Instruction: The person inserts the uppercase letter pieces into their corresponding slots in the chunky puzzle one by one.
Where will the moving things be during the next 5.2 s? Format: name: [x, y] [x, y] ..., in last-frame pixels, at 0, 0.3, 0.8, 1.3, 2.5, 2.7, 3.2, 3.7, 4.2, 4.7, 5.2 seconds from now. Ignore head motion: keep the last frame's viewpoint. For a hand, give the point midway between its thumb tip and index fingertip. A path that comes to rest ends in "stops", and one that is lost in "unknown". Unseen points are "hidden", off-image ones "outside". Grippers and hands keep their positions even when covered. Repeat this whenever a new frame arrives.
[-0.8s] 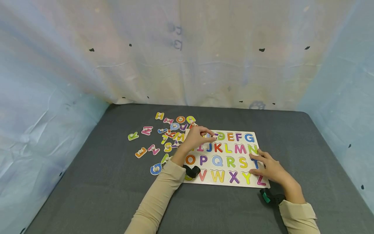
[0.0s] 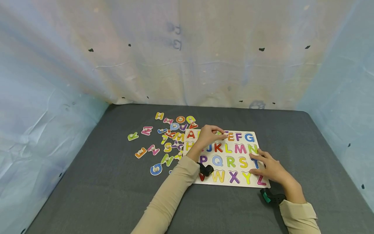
purple letter F piece: [226, 135] [232, 135] [239, 135] stops
left hand: [224, 136] [231, 136] [238, 135] [238, 135] [236, 137] [237, 135] [228, 140] [200, 138] [175, 135] [153, 138] [142, 145]

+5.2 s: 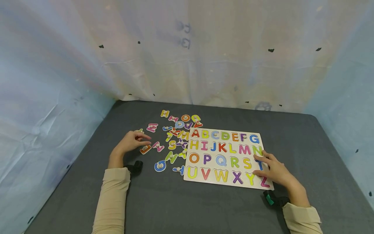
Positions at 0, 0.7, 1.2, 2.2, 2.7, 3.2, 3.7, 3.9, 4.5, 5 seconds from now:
orange letter E piece: [146, 150] [146, 149] [146, 149] [146, 144] [148, 140] [163, 136] [182, 133] [193, 133] [215, 137] [230, 136]
left hand: [147, 142] [142, 148] [141, 149] [141, 144] [143, 140] [158, 136] [180, 134] [190, 134] [213, 138] [228, 137]

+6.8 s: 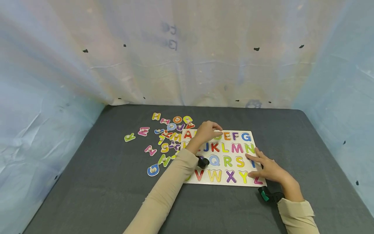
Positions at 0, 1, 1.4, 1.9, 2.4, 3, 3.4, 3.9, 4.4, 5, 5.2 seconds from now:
blue letter G piece: [153, 170] [153, 170] [153, 170] [153, 170] [153, 170] [153, 170] [151, 167] [150, 165] [158, 157] [176, 147] [185, 145]
left hand: [221, 132] [179, 145] [165, 152] [153, 164] [149, 170] [149, 172] [146, 168] [146, 167] [155, 156] [174, 147] [181, 145]

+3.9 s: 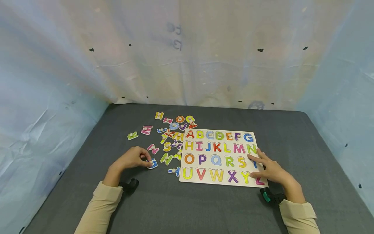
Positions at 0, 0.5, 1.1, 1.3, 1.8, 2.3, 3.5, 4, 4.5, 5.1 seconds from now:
blue letter G piece: [153, 163] [161, 155] [179, 145] [187, 144] [206, 140] [223, 139] [250, 139] stops
left hand: [148, 165] [157, 154] [176, 146] [184, 144] [203, 140] [221, 138] [248, 138] stops

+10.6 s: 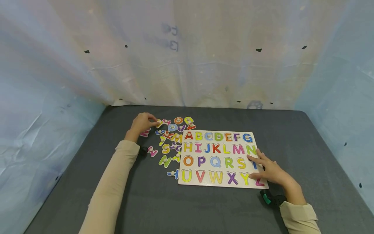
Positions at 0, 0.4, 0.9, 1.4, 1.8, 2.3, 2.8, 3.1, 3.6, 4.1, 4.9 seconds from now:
yellow letter H piece: [159, 124] [165, 125] [172, 129] [179, 131] [185, 136] [189, 143] [188, 148] stops
left hand: [155, 123] [161, 125] [169, 130] [175, 132] [181, 136] [185, 144] [186, 147] [186, 148] [183, 143] [171, 131] [161, 121]

